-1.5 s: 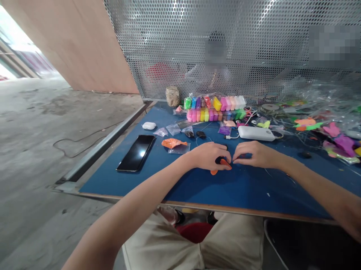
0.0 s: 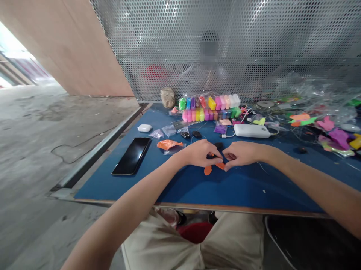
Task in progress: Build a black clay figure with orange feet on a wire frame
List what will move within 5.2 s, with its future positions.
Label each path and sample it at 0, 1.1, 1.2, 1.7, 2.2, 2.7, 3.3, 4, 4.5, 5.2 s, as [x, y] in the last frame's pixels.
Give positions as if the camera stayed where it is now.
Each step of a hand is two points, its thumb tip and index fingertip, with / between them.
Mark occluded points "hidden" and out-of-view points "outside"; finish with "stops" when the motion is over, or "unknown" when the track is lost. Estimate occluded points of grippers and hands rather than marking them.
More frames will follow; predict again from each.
left hand: [222, 161]/[223, 163] [210, 143]/[213, 144] [210, 143]/[212, 144] [210, 144]/[212, 146] [214, 140]/[221, 139] [222, 148]/[222, 145] [226, 148]/[227, 149] [211, 127]/[211, 126] [226, 146]/[223, 146] [209, 134]/[211, 135]
right hand: [224, 170]/[234, 162] [218, 166]/[233, 162] [217, 166]/[232, 162] [223, 165]/[214, 162] [228, 145]/[222, 139] [226, 149]/[221, 146] [227, 149]/[224, 149] [229, 142]/[227, 143] [225, 146]/[225, 146] [219, 157]/[215, 159]

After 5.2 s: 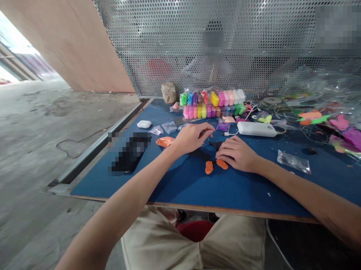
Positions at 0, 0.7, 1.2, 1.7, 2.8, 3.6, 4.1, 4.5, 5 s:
left hand: [211, 131]/[213, 133] [210, 132]/[214, 134] [210, 133]/[214, 135] [209, 143]/[212, 148] [207, 166]/[200, 156] [207, 186]/[200, 168] [222, 211]/[207, 173] [226, 212]/[211, 173] [221, 204]/[205, 166]
right hand: [220, 157]/[217, 158] [223, 162]/[216, 161] [225, 165]/[216, 160] [224, 167]/[216, 158] [212, 174]/[211, 165] [218, 198]/[206, 166] [219, 192]/[205, 166] [222, 189]/[207, 164] [221, 212]/[214, 169]

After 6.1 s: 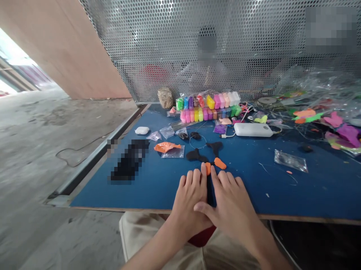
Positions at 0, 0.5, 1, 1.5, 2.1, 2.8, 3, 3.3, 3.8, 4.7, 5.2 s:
black clay figure with orange feet on wire: [206, 156] [206, 156] [205, 156] [206, 156] [216, 160] stops
black clay lump: [195, 136] [195, 136] [195, 136] [195, 136] [195, 136] [195, 136] [195, 136] [200, 141] [214, 130] [229, 138] [227, 141]
left hand: [210, 205]/[210, 169] [232, 210]/[210, 166] [236, 213]/[206, 166] [210, 190]/[208, 173] [190, 127]/[186, 130] [185, 134]/[185, 129] [192, 135]/[198, 128] [198, 141]/[203, 137] [213, 134]/[209, 133] [223, 147]/[222, 136] [221, 143]/[221, 149]
right hand: [195, 202]/[209, 172] [240, 230]/[231, 211] unknown

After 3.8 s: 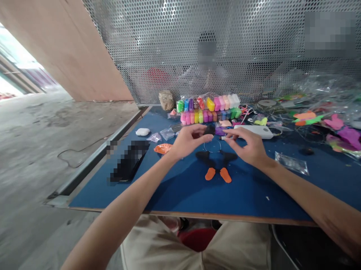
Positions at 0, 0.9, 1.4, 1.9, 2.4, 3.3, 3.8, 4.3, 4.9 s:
black clay lump: [210, 130] [220, 140] [219, 143] [217, 136] [214, 139] [238, 135] [225, 148] [222, 143] hidden
left hand: [212, 136]/[208, 135] [222, 149]/[221, 138] [220, 145]/[220, 151] [216, 139]/[220, 139] [221, 146]/[222, 132] [208, 132]/[211, 131] [219, 148]/[220, 144] [224, 147]/[225, 144] [223, 135]/[223, 148]
right hand: [227, 141]/[223, 133] [227, 147]/[226, 144] [225, 149]/[220, 135] [227, 137]/[224, 133] [220, 149]/[218, 148] [230, 142]/[230, 130] [224, 151]/[218, 147] [219, 149]/[219, 135] [220, 151]/[223, 152]

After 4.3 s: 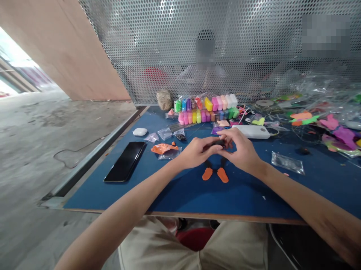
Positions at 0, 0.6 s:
left hand: [221, 147]/[223, 144] [220, 135]/[221, 148]
right hand: [217, 150]/[216, 135] [217, 151]/[220, 152]

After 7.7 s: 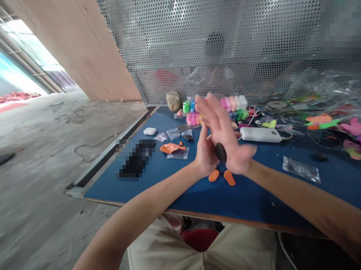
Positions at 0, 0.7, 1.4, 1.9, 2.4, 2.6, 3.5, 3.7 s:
black clay lump: [221, 153] [237, 130] [221, 145] [217, 148] [222, 144] [234, 134] [226, 127] [208, 116]
left hand: [204, 122]/[232, 129] [181, 112]/[218, 110] [190, 119]/[227, 117] [205, 123]/[228, 126] [204, 123]/[222, 119] [247, 154]/[241, 122] [216, 126]/[226, 121] [204, 121]/[212, 112]
right hand: [254, 135]/[209, 101] [280, 88]/[239, 81] [194, 130]/[187, 100] [202, 131]/[183, 121] [247, 113]/[201, 101] [263, 89]/[225, 95] [258, 95]/[221, 105] [259, 91]/[220, 102]

